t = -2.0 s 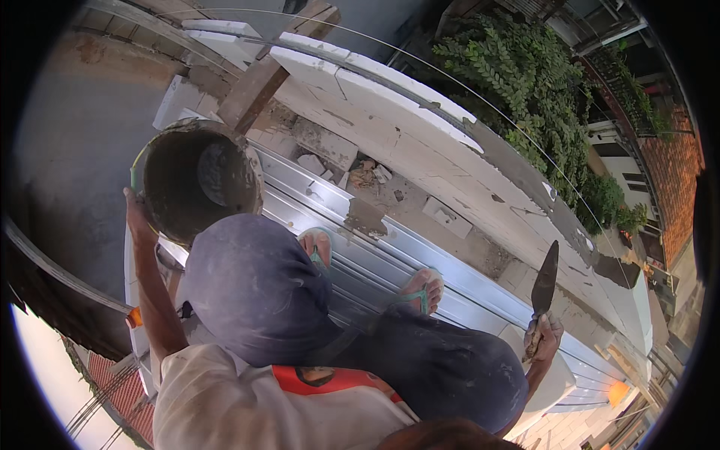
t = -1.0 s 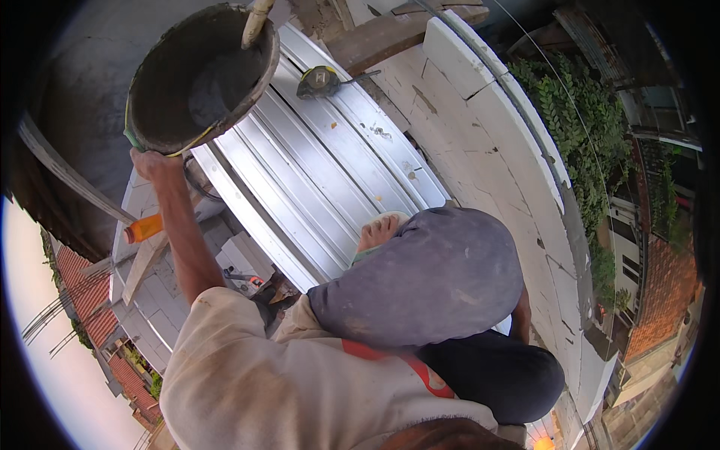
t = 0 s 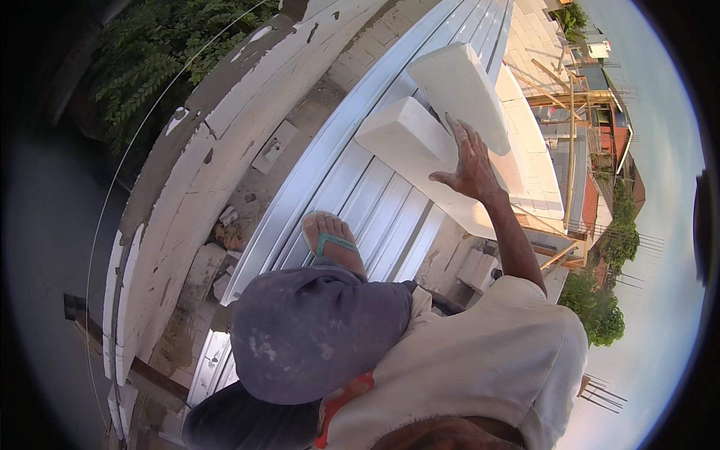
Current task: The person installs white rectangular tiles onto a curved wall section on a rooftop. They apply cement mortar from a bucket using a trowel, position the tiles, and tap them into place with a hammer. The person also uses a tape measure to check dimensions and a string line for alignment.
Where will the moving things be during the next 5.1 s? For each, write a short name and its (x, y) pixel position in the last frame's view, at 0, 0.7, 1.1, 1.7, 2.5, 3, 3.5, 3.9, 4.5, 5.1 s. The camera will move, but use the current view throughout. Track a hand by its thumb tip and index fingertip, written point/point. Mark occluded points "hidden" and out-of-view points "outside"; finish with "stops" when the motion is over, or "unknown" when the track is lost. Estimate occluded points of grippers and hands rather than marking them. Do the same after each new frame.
white rectangular block: (425, 157) (408, 176) (366, 187) (330, 171) (135, 89) (174, 83) (180, 80) (205, 74) (197, 82) (212, 74)
white rectangular block: (467, 96) (467, 96) (467, 96) (467, 96) (467, 96) (467, 96) (467, 96) (467, 96) (460, 108) (404, 138)
left hand: (217, 382)/(228, 369) (252, 236)/(212, 188) (323, 232)/(339, 166) (239, 266)/(229, 161) (85, 233)/(45, 169) (120, 213)/(87, 157) (130, 211)/(99, 153) (141, 189)/(96, 155) (138, 195)/(94, 156) (140, 199)/(92, 155)
right hand: (437, 173)/(451, 117) (444, 211)/(441, 175) (398, 212)/(382, 172) (475, 145)/(425, 75) (218, 10)/(133, 20) (247, 33)/(174, 35) (252, 38)/(184, 36) (274, 24)/outside (478, 134)/(490, 94) (426, 158)/(407, 110)

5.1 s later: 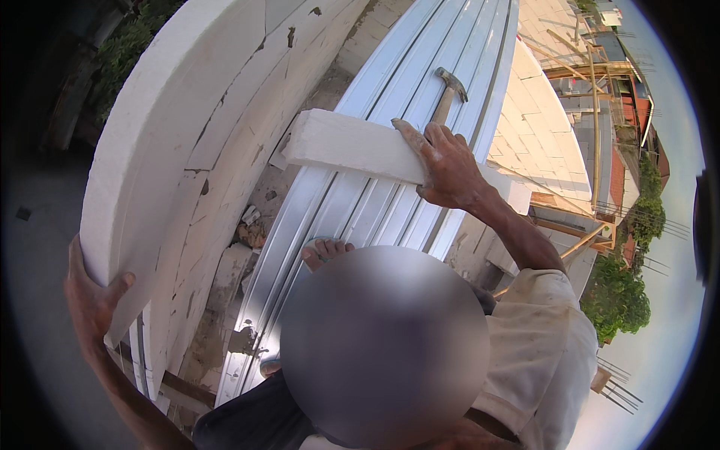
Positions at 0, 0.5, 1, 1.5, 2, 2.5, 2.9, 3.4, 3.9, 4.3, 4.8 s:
white rectangular block: (163, 141) (148, 165) (127, 212) (144, 168) (165, 132) (132, 198) (132, 185) (145, 147) (157, 127) (155, 127) (153, 134)
white rectangular block: (399, 155) (380, 190) stops
wooden-handled claw hammer: (446, 101) (446, 101) (446, 104) (459, 99) (411, 46) (213, 205) (204, 190) (250, 211) (241, 129) (242, 119) (236, 112)
left hand: (134, 276)/(86, 234) (141, 272)/(88, 227) (128, 272)/(94, 239) (146, 274)/(89, 216) (138, 244)/(87, 178) (121, 238)/(83, 191) (120, 237)/(86, 199) (139, 207)/(90, 151) (148, 189)/(105, 134) stops
right hand: (428, 174)/(399, 123) (393, 224)/(379, 154) (429, 113)/(451, 103) (451, 110)/(452, 113) (416, 89)/(407, 98) (230, 203)/(208, 164) (215, 186)/(200, 149) (282, 249)/(284, 236) (243, 104)/(230, 113) (239, 98)/(228, 108) (236, 91)/(226, 102)

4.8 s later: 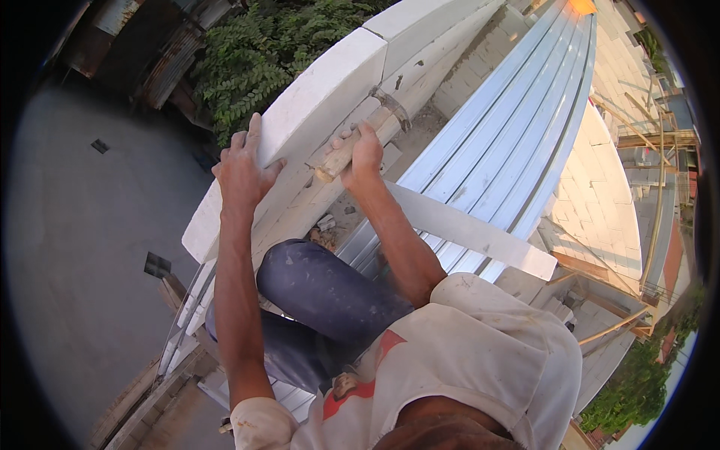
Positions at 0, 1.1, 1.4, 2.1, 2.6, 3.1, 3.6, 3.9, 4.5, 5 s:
white rectangular block: (295, 129) (288, 132) (268, 156) (262, 158) (262, 162) (260, 160) (261, 159) (278, 151) (281, 146) (279, 145)
wooden-handled claw hammer: (360, 135) (362, 94) (363, 93) (195, 202) (380, 149) (324, 182) (333, 187) (353, 161) (407, 61) (410, 48)
left hand: (278, 165)/(255, 116) (282, 152)/(261, 106) (283, 151)/(261, 109) (300, 133)/(285, 107) (291, 141)/(277, 112) (291, 142)/(268, 106) (294, 144)/(270, 108) (291, 147)/(265, 107) (279, 154)/(257, 108) (280, 154)/(262, 108)
right hand: (361, 120)/(353, 126) (365, 101)/(365, 57) (369, 100)/(371, 65) (240, 168)/(196, 151) (394, 157)/(401, 134) (332, 178)/(322, 153) (342, 190)/(347, 170) (379, 177)/(380, 149) (408, 68)/(413, 34) (409, 52)/(410, 21)

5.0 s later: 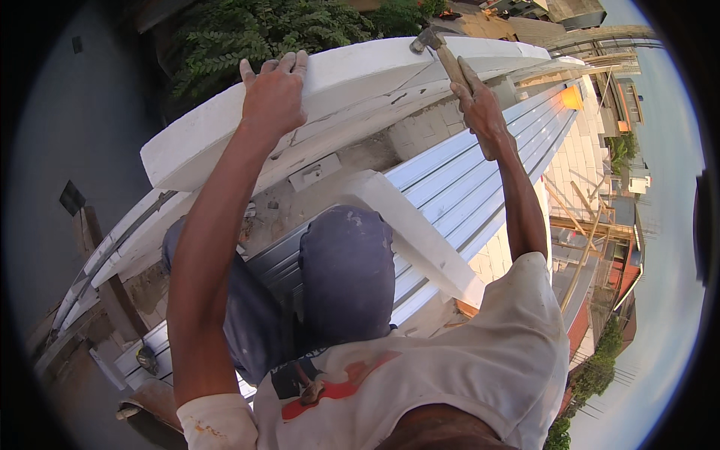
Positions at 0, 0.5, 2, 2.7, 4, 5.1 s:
white rectangular block: (292, 99) (265, 99) (273, 99) (302, 107) stops
wooden-handled claw hammer: (459, 81) (325, 15) (457, 133) (453, 213) (443, 212) (443, 212)
left hand: (291, 108)/(304, 54) (315, 99)/(316, 62) (308, 101)/(308, 53) (234, 162)/(235, 119) (218, 406)/(187, 380) outside
right hand: (456, 83)/(467, 62) (327, 38)/(324, 1) (422, 167)/(436, 151) (448, 220)/(451, 220) (364, 291)/(372, 240) outside

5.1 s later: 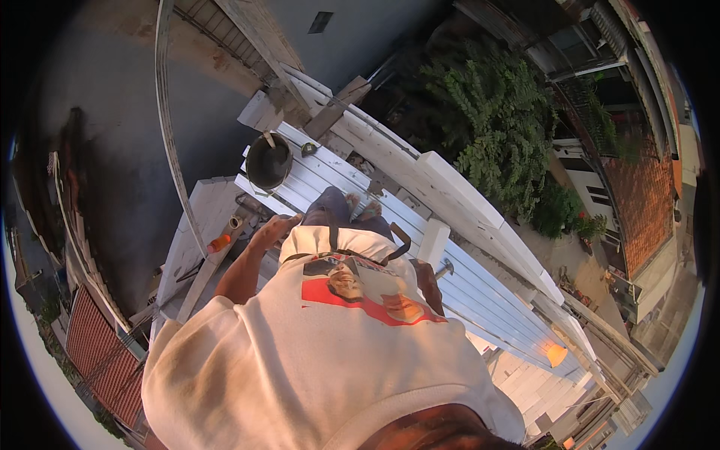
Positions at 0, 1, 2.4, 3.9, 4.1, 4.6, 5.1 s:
left hand: (295, 217)/(293, 233) (304, 142)/(303, 144) (330, 99)/(332, 97) stops
right hand: (411, 256)/(407, 262) (344, 199)/(352, 206) (360, 120)/(363, 116) (341, 106)/(344, 102) stops

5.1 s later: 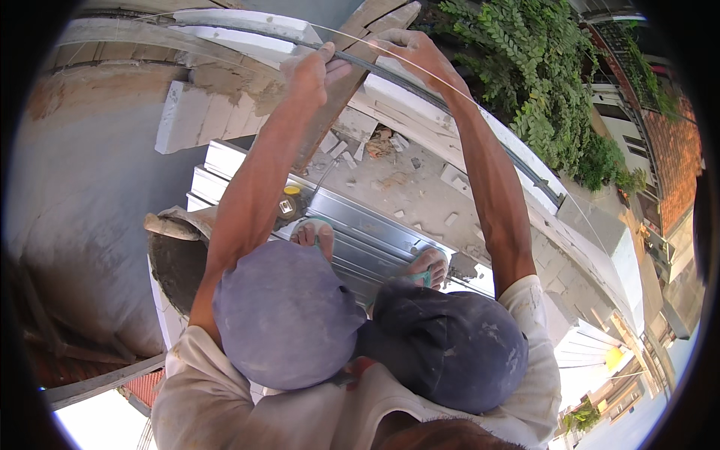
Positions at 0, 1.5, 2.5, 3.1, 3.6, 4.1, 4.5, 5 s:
wooden-handled claw hammer: hidden hidden hidden (546, 346) (558, 352) (572, 360) (587, 368) (482, 176)
left hand: (338, 45)/(338, 47) (319, 40)/(320, 43) (312, 44)/(316, 41) (276, 24)/(285, 25) (282, 30)/(288, 33) (302, 30)/(306, 31) (302, 36)/(308, 37) (328, 36)/(331, 38)
right hand: (370, 52)/(379, 42) (452, 330)/(469, 334) (441, 284)/(443, 287) (546, 351)/(543, 355) (544, 339)/(544, 344) (554, 345)/(556, 348) (589, 359)/(599, 357) (475, 196)/(495, 167)

